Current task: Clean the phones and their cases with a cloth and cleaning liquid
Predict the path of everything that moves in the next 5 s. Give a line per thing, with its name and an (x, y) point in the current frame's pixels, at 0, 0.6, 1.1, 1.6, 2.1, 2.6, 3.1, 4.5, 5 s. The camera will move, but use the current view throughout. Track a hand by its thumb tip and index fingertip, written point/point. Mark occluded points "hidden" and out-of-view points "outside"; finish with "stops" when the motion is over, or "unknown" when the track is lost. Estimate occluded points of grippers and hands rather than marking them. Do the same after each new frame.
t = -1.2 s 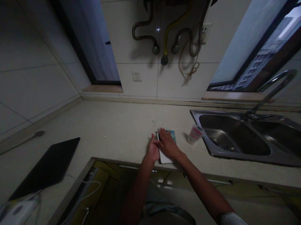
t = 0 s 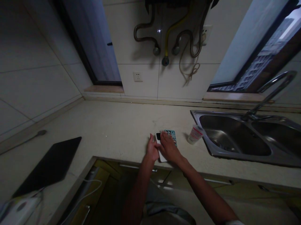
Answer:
small white cleaning cloth: (158, 144) (156, 144) (161, 152) hidden hidden hidden (160, 159) hidden hidden
left hand: (153, 134)/(165, 133) (151, 135)/(166, 135) (151, 135)/(165, 134) (153, 134)/(167, 134) (154, 133)/(167, 133) (152, 134)/(166, 135) (151, 134)/(164, 134) (158, 136)/(165, 136) (159, 136)/(166, 136)
right hand: (157, 144)/(159, 134) (155, 163)/(154, 147) (165, 171)/(162, 156) (162, 148)/(163, 138) (156, 143)/(160, 132) (155, 162)/(152, 149) (169, 168)/(159, 167) (179, 141)/(175, 136) (173, 146)/(172, 138)

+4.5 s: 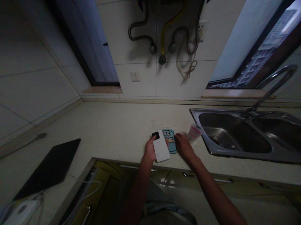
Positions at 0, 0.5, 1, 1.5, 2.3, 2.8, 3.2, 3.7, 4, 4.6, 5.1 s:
white smartphone: (160, 146) (162, 146) (158, 144) (158, 143) (156, 142) (157, 143) (158, 146) (158, 136) (156, 143) stops
teal cartoon phone case: (170, 141) (170, 141) (170, 141) (170, 141) (162, 139) (164, 136) (157, 136) (148, 138) (151, 141) stops
left hand: (156, 136)/(163, 136) (157, 136)/(164, 135) (154, 136)/(159, 135) (150, 135)/(157, 133) (148, 135)/(154, 132) (153, 136)/(157, 134) (152, 135)/(159, 136) (148, 136)/(157, 133) (146, 134)/(158, 134) (156, 140)/(159, 135) (154, 139)/(158, 133)
right hand: (177, 140)/(173, 136) (171, 146)/(170, 138) (162, 153)/(163, 139) unknown

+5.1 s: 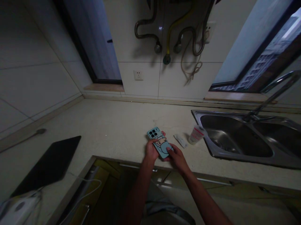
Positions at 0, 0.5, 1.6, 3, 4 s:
white smartphone: (160, 142) (160, 142) (165, 144) (164, 143) (173, 145)
teal cartoon phone case: (160, 142) (160, 142) (165, 144) (167, 139) (173, 152)
right hand: (166, 148)/(166, 144) (166, 148)/(165, 146) (163, 153)/(166, 146) (166, 146)/(161, 150) (180, 141)/(180, 139)

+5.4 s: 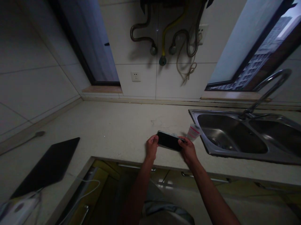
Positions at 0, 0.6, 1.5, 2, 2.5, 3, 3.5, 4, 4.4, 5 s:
white smartphone: (169, 142) (170, 145) (157, 143) (151, 142) (151, 143) (151, 143) (151, 143) (151, 143) (151, 143) (154, 141)
teal cartoon phone case: (169, 148) (169, 139) (159, 158) (155, 144) (153, 155) (151, 156) (151, 156) (151, 156) (151, 156) hidden
left hand: (158, 136)/(159, 137) (159, 136)/(160, 135) (154, 138)/(152, 134) (151, 136)/(144, 132) (151, 138)/(145, 133) (149, 138)/(146, 134) (137, 141)/(139, 141) (137, 141)/(139, 141) (151, 141)/(141, 136) (159, 140)/(149, 136)
right hand: (178, 141)/(179, 138) (177, 141)/(178, 139) (162, 151)/(160, 147) (157, 147)/(155, 149) (154, 149)/(156, 150) (156, 150)/(156, 150) (178, 145)/(176, 143) (180, 143)/(178, 142) (165, 147)/(163, 144) (161, 148)/(159, 142)

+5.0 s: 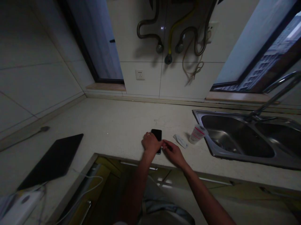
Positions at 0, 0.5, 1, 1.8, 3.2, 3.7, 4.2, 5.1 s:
left hand: (162, 139)/(152, 135) (160, 140)/(151, 135) (159, 138)/(149, 130) (157, 136)/(146, 130) (151, 133)/(149, 132) (153, 133)/(150, 132) stops
right hand: (164, 147)/(162, 141) (164, 147)/(161, 144) (164, 147)/(161, 144) (162, 149)/(160, 146) (162, 152)/(158, 148) (161, 152)/(159, 149) (162, 153)/(158, 150) (162, 157)/(157, 150)

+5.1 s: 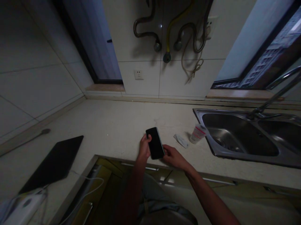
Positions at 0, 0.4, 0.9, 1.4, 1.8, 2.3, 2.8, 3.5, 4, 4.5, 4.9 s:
teal cartoon phone case: (160, 141) (161, 141) (161, 142) (162, 144) (162, 143) (160, 142) (165, 138) (161, 137) (160, 136) (158, 137) (151, 140)
right hand: (162, 158)/(157, 150) (163, 157)/(158, 150) (162, 158)/(159, 152) (162, 158)/(160, 153) (163, 158)/(159, 151) (161, 159)/(158, 152) (164, 152)/(161, 146) (163, 151)/(158, 145) (161, 151)/(156, 143) (162, 154)/(156, 143) (160, 154)/(157, 142)

